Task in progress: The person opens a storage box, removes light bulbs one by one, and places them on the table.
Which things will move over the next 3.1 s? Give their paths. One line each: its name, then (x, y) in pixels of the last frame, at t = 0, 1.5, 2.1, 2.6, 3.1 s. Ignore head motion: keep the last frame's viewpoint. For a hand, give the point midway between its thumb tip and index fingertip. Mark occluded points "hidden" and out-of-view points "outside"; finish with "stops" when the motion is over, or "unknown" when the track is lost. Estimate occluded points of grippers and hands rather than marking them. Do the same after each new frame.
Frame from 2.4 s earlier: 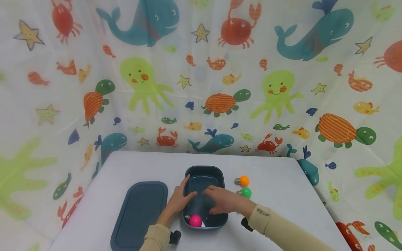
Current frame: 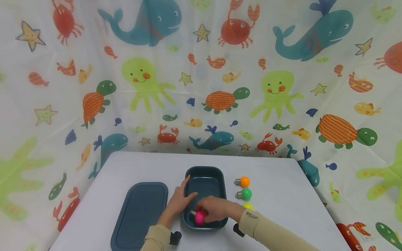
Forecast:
pink light bulb: (199, 217) (233, 207) (242, 216) (242, 222) (242, 223)
right hand: (196, 218) (230, 211) (239, 220) (240, 227) (238, 227)

